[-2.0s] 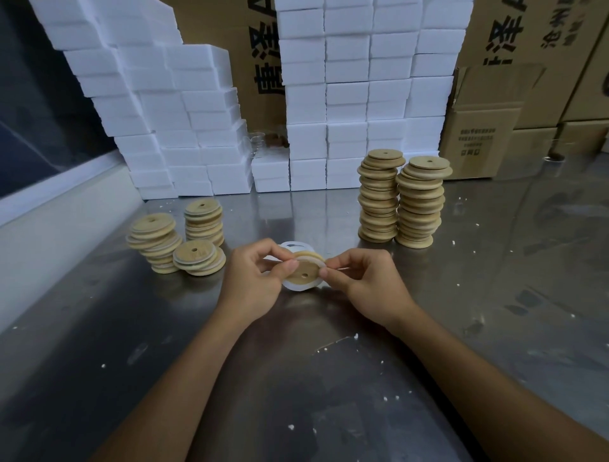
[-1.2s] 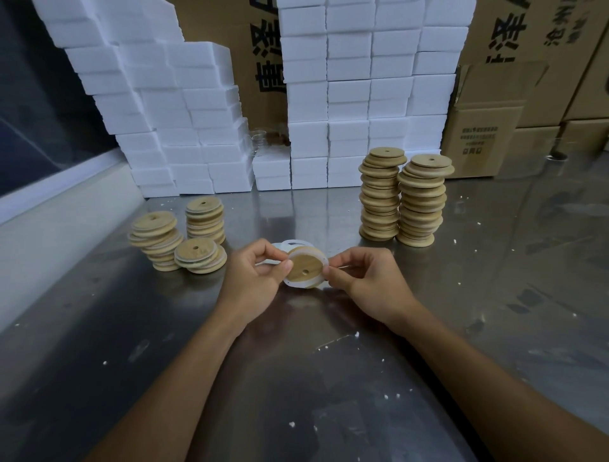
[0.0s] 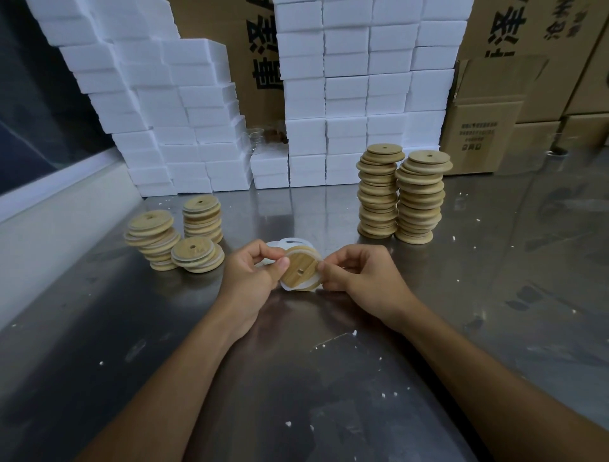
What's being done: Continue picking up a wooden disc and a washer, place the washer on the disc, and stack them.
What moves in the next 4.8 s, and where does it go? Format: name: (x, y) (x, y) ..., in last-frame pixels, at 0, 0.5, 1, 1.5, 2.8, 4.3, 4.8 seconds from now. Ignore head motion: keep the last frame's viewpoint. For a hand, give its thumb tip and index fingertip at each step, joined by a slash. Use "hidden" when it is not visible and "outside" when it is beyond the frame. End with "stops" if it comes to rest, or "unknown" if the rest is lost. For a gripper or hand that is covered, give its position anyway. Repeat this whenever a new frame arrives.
round wooden disc with center hole: (301, 268) (306, 269) (306, 268) (305, 267) (307, 267) (309, 265) (315, 252)
translucent white ring washer: (301, 271) (306, 272) (306, 271) (305, 269) (307, 268) (309, 266) (315, 253)
left hand: (286, 261)/(283, 262) (300, 262)/(300, 256) (298, 262)/(297, 257) (294, 263)/(289, 261) (299, 264)/(294, 255) (293, 263)/(285, 268) (300, 259)/(293, 262)
right hand: (320, 266)/(322, 271) (319, 260)/(319, 259) (325, 262)/(325, 265) (322, 264)/(324, 264) (325, 264)/(326, 266) (328, 258)/(328, 262) (320, 264)/(321, 233)

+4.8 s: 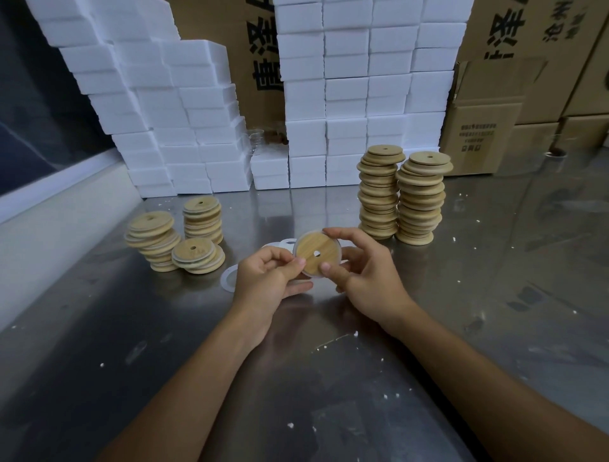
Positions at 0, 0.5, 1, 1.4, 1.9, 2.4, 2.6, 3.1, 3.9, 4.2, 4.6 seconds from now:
round wooden disc with center hole: (317, 253) (322, 258) (315, 249) (284, 232) (198, 243) (189, 241) stops
translucent white ring washer: (317, 254) (322, 259) (315, 250) (284, 234) (198, 246) (190, 244) (190, 244) (189, 244) hidden hidden hidden
round wooden disc with center hole: (430, 159) (430, 159) (430, 159) (430, 159) (430, 159) (430, 159) (430, 159) (430, 159) (426, 158) (424, 156) (381, 199)
left hand: (302, 260)/(294, 263) (307, 259)/(299, 261) (297, 253)/(295, 258) (266, 241)/(267, 243) (192, 251)/(187, 250) (186, 249)/(191, 251) (186, 249)/(188, 248) (278, 273)/(271, 266) (279, 274)/(271, 271) (279, 274)/(271, 271) (285, 276)/(274, 275)
right hand: (321, 265)/(323, 234) (334, 253)/(320, 230) (324, 253)/(331, 237) (327, 246)/(331, 251) (333, 244)/(334, 255) (333, 245)/(334, 256) (333, 245)/(334, 257) (402, 219)/(424, 206) (396, 176)/(418, 145) (420, 162)/(420, 145) (374, 203)/(379, 188)

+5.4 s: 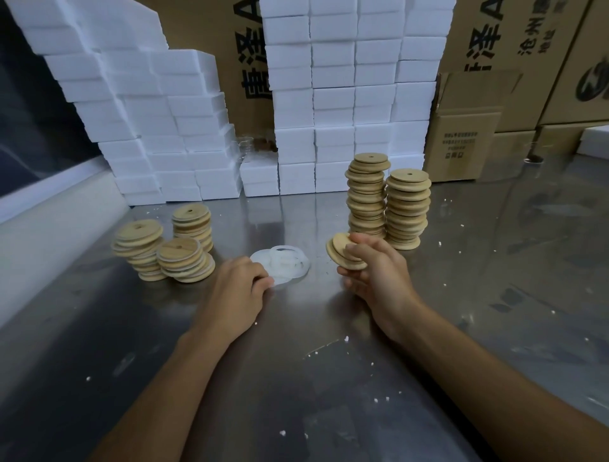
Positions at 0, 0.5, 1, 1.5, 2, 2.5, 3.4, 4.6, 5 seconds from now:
round wooden disc with center hole: (347, 251) (337, 258) (334, 260) (332, 261) (332, 261) (326, 265) (334, 258) (307, 269) (311, 271)
translucent white ring washer: hidden hidden hidden (278, 270) (270, 254) (272, 264) (275, 247) (303, 272) (310, 269)
left hand: (267, 275)/(265, 282) (281, 270)/(279, 239) (279, 276)/(277, 279) (277, 268)/(280, 265) (262, 250)/(264, 257) (264, 257)/(273, 260) (256, 238)/(275, 243) (290, 257)/(294, 256) (294, 260)/(299, 262)
right hand: (345, 247)/(345, 235) (335, 253)/(334, 244) (331, 254)/(331, 246) (329, 257)/(330, 247) (330, 256)/(334, 240) (326, 260)/(329, 258) (339, 253)/(341, 247) (315, 265)/(316, 266) (324, 256)/(323, 260)

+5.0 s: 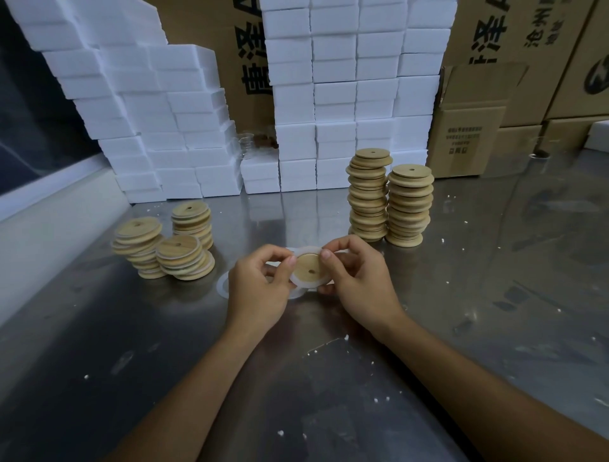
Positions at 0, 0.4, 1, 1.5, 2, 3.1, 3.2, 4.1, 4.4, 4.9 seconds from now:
translucent white ring washer: (309, 267) (307, 273) (304, 272) (303, 274) (302, 276) (300, 277) (302, 277) (302, 275) (305, 273) (307, 274)
left hand: (293, 258)/(298, 260) (287, 263)/(291, 263) (282, 270)/(282, 271) (294, 263)/(293, 258) (291, 265)/(288, 265) (284, 271)/(280, 271) (283, 272)/(281, 272) (296, 263)/(294, 263) (290, 268)/(287, 269) (295, 269)/(291, 270)
right hand: (323, 253)/(323, 257) (324, 259)/(324, 263) (323, 269)/(326, 273) (320, 266)/(318, 263) (317, 263)/(318, 263) (319, 267)/(321, 272) (321, 271)/(322, 276) (316, 263)/(316, 261) (317, 266)/(324, 263) (318, 264)/(320, 259)

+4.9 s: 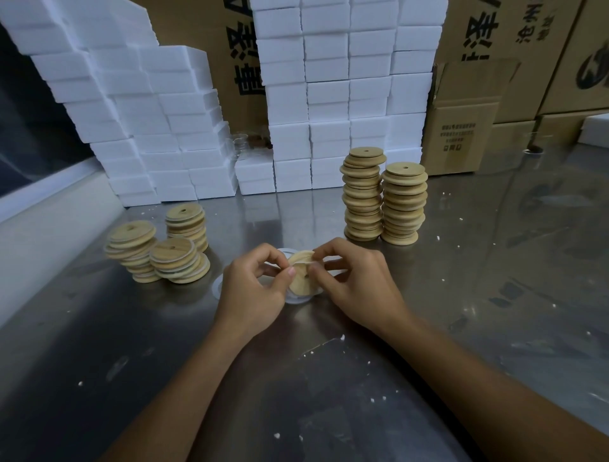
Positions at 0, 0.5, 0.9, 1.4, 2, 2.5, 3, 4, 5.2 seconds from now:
round wooden disc with center hole: (304, 273) (304, 274) (303, 275) (300, 271) (300, 273) (299, 273) (302, 277) (299, 274) (303, 257)
translucent white ring washer: (303, 274) (304, 275) (303, 276) (300, 273) (300, 274) (299, 274) (302, 277) (299, 275) (303, 258)
right hand: (313, 264)/(315, 259) (316, 260)/(317, 259) (317, 263)/(316, 263) (315, 267)/(314, 262) (310, 270)/(314, 269) (310, 271)/(316, 271) (315, 275)/(320, 278) (309, 272)/(313, 273) (310, 263)/(321, 255)

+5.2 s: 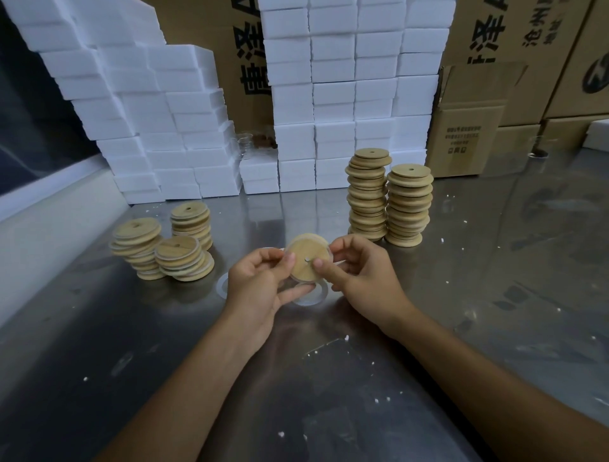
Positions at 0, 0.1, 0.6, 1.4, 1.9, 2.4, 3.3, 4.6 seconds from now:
round wooden disc with center hole: (308, 257) (305, 256) (321, 283) (183, 237) stops
translucent white ring washer: (308, 258) (305, 257) (321, 284) (183, 240) stops
round wooden disc with center hole: (411, 171) (411, 171) (411, 171) (411, 171) (411, 171) (411, 171) (409, 172) (391, 145)
left hand: (293, 257)/(287, 259) (291, 257)/(290, 259) (297, 260)/(301, 263) (183, 239)/(176, 236) (171, 249)/(159, 245) (281, 276)/(277, 274) (287, 278)/(279, 276) (322, 302)/(305, 295)
right hand: (314, 263)/(326, 255) (312, 267)/(324, 254) (325, 254)/(317, 255) (330, 248)/(323, 258) (328, 249)/(323, 259) (396, 217)/(435, 200) (394, 192)/(424, 173) (388, 140)/(398, 128)

